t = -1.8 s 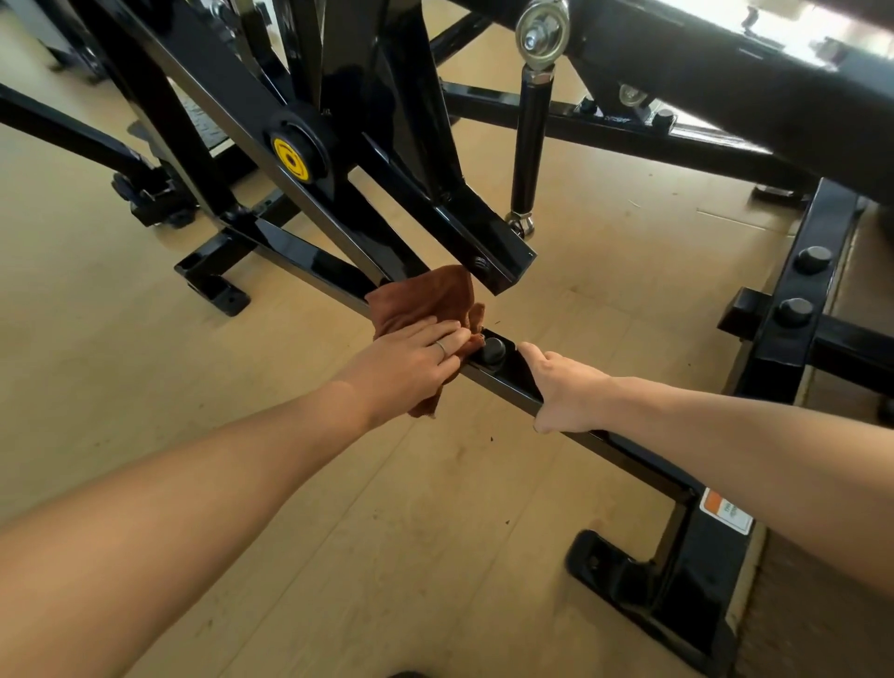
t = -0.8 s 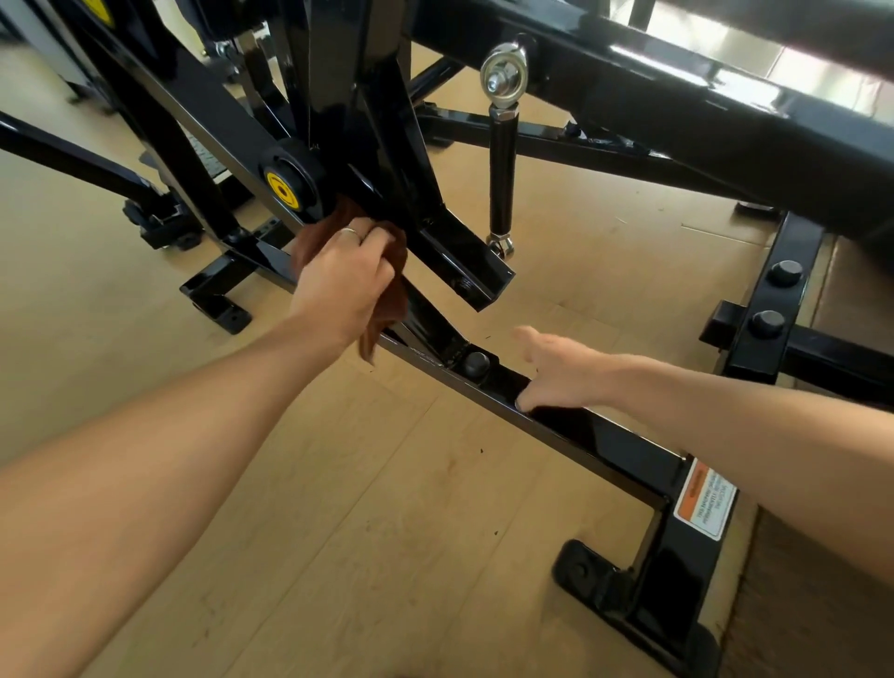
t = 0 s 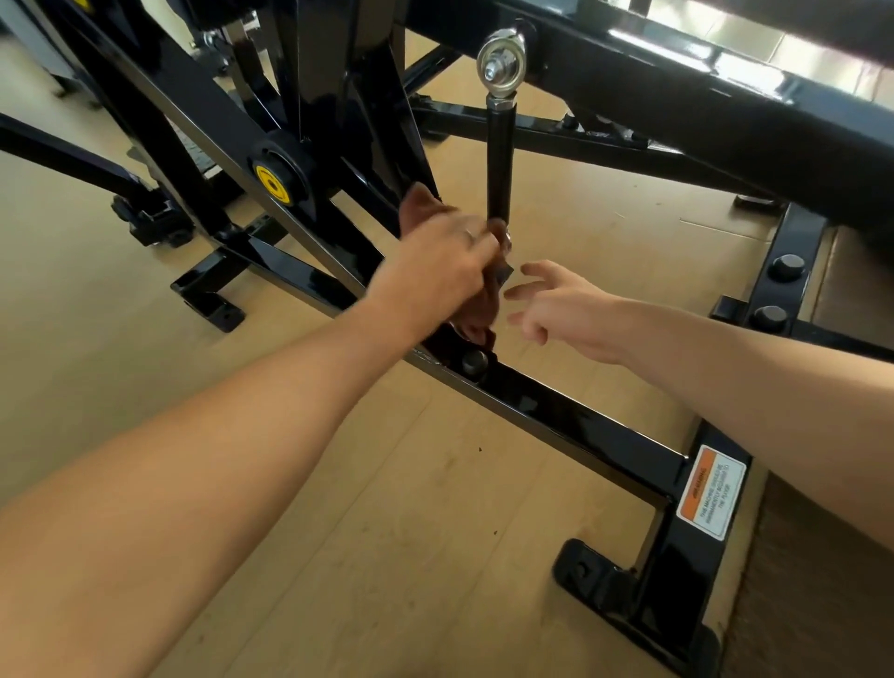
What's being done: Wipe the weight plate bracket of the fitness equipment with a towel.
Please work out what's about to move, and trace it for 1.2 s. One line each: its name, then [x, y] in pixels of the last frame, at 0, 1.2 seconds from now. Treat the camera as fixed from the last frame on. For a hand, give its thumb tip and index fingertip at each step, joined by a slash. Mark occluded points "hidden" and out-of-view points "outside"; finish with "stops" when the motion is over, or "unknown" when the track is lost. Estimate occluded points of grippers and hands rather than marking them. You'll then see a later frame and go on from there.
brown towel: [458, 263] [394, 191]
left hand: [441, 302]/[472, 257] [443, 231]/[464, 194]
right hand: [536, 344]/[519, 276] [506, 327]/[501, 255]

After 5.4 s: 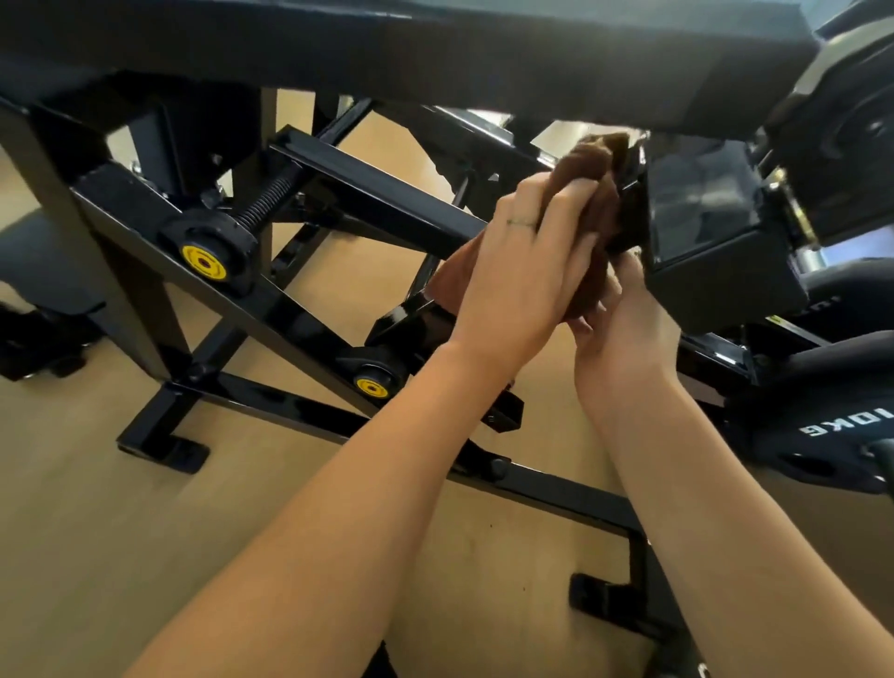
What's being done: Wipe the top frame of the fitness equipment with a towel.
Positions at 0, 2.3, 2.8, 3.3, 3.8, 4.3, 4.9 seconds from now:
brown towel: [559, 231] [407, 352] [337, 345] [299, 318] [292, 300] [254, 312] [278, 313]
left hand: [589, 227]/[587, 185] [396, 325]/[408, 295] [350, 360]/[368, 326] [297, 322]/[316, 303] [278, 315]/[304, 293] [220, 249]/[240, 210] [206, 226]/[209, 202]
right hand: [612, 278]/[595, 266] [496, 286]/[509, 268] [459, 308]/[500, 279] [308, 373]/[326, 322] [298, 364]/[330, 291] [201, 325]/[284, 272] [265, 288]/[306, 270]

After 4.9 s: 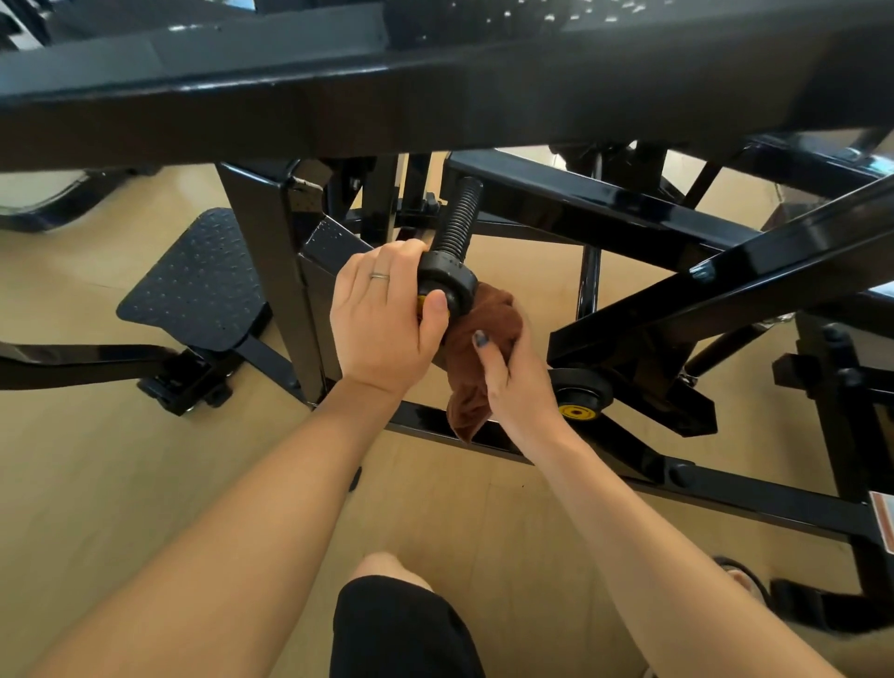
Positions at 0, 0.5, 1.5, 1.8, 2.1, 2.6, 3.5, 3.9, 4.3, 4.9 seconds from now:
brown towel: [479, 347] [490, 339] [441, 243] [434, 251] [405, 234] [338, 186] [317, 223] [299, 205] [297, 202] [355, 228]
left hand: [427, 272]/[410, 242] [429, 273]/[411, 243] [436, 284]/[421, 246] [346, 299]/[351, 252] [264, 212]/[204, 194] [295, 217]/[255, 192] [261, 222]/[246, 193] [284, 220]/[260, 201] unknown
right hand: [473, 325]/[493, 295] [498, 318]/[515, 281] [425, 251]/[446, 202] [426, 274]/[437, 221] [383, 258]/[392, 207] [304, 212]/[326, 166] [328, 183]/[351, 147] [293, 195]/[314, 154] [273, 213]/[283, 181] [339, 286]/[308, 224]

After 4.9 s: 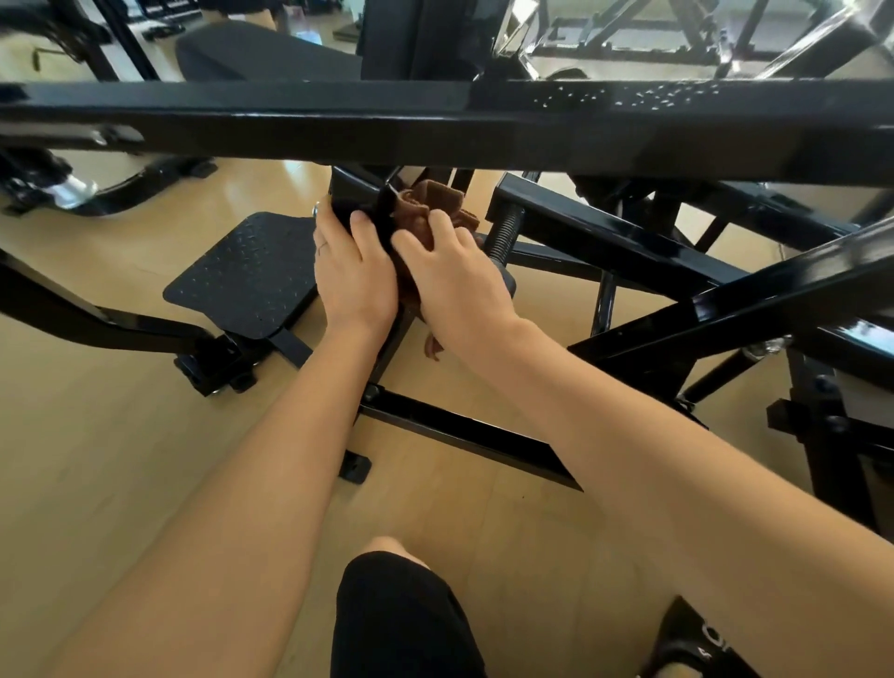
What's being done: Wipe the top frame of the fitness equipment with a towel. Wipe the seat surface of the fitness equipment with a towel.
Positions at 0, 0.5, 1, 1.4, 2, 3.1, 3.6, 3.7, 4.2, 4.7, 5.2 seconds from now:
brown towel: [426, 231] [497, 296] [534, 343] [559, 378] [619, 397] outside [866, 163] [752, 179] outside [549, 160] [768, 182]
left hand: [358, 216]/[329, 198] [483, 278]/[468, 246] [504, 342]/[526, 303] [529, 377]/[542, 348] [590, 362]/[584, 364] outside [714, 179]/[650, 87] [616, 207]/[596, 98] [488, 203]/[451, 103] [392, 309]/[424, 199] [367, 263]/[448, 174]
right hand: [406, 276]/[389, 223] [515, 301]/[521, 280] [520, 366]/[523, 347] [570, 391]/[580, 371] [636, 369]/[632, 365] outside outside/[839, 148] [746, 177]/[717, 160] outside [520, 156]/[529, 131] [752, 190]/[733, 165]

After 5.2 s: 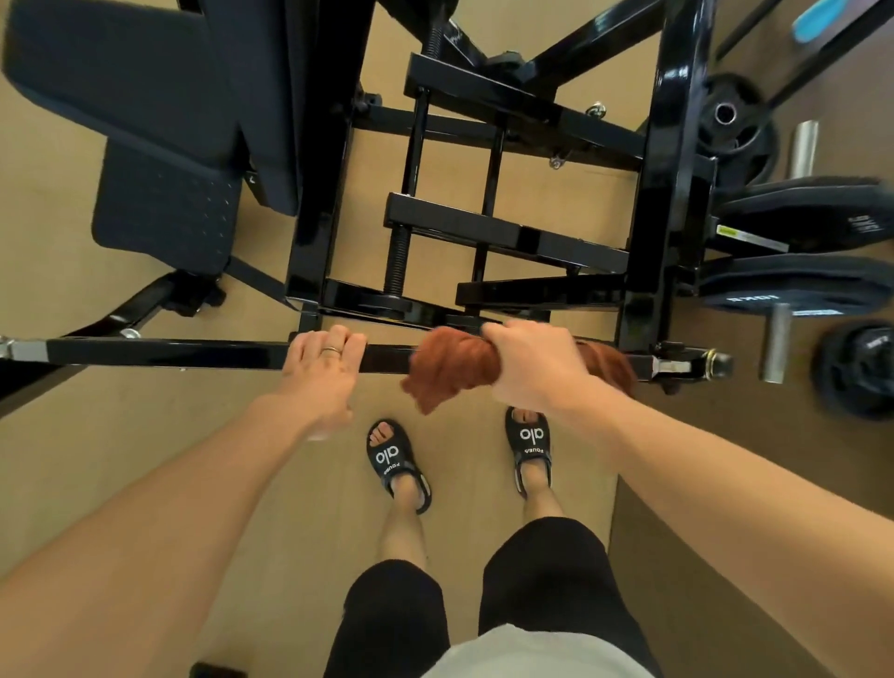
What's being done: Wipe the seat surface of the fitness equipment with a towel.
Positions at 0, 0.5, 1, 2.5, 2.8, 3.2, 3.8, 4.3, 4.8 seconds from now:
brown towel: [486, 363] [554, 364] [402, 358] [271, 352] [329, 357] [226, 353] [154, 353] [279, 344] [360, 313]
left hand: [343, 402]/[361, 335] [378, 410]/[364, 338] [368, 416]/[358, 326] [238, 411]/[206, 325] [138, 399]/[40, 317] [111, 419]/[17, 337] [133, 400]/[20, 324] [213, 334]/[204, 277] [247, 283]/[241, 267]
right hand: [479, 371]/[479, 347] [576, 379]/[578, 353] [383, 371]/[388, 342] [263, 363]/[273, 343] [343, 370]/[350, 343] [216, 350]/[236, 343] [168, 360]/[176, 335] [258, 351]/[282, 341] [332, 289]/[343, 272]

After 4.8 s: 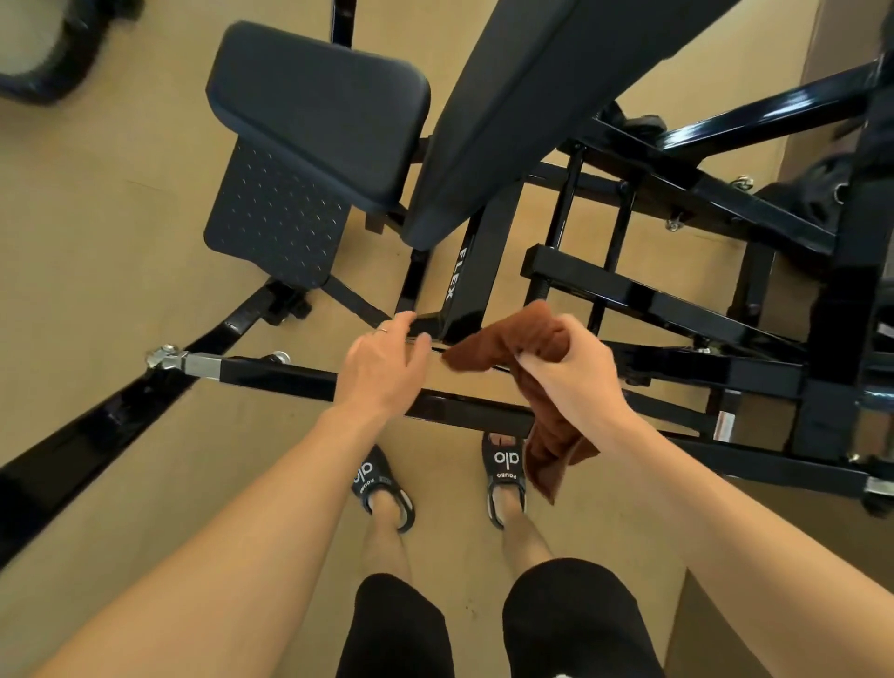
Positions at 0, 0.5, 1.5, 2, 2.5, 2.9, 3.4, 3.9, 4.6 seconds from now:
brown towel: [542, 377] [472, 300] [486, 273] [484, 279] [478, 303] [481, 269] [491, 257] [478, 291] [472, 334]
left hand: [425, 329]/[410, 309] [444, 332]/[437, 316] [428, 330]/[428, 322] [425, 333]/[429, 327] [420, 332]/[425, 332] [419, 332]/[423, 335] [422, 332]/[426, 338] [419, 331]/[423, 343] [428, 328]/[424, 345]
right hand: [516, 348]/[528, 332] [440, 332]/[454, 276] [476, 213]/[516, 184] [445, 275]/[497, 214] [438, 326]/[476, 256] [444, 292]/[490, 231] [449, 239]/[504, 189] [446, 269]/[504, 222] [443, 346]/[479, 300]

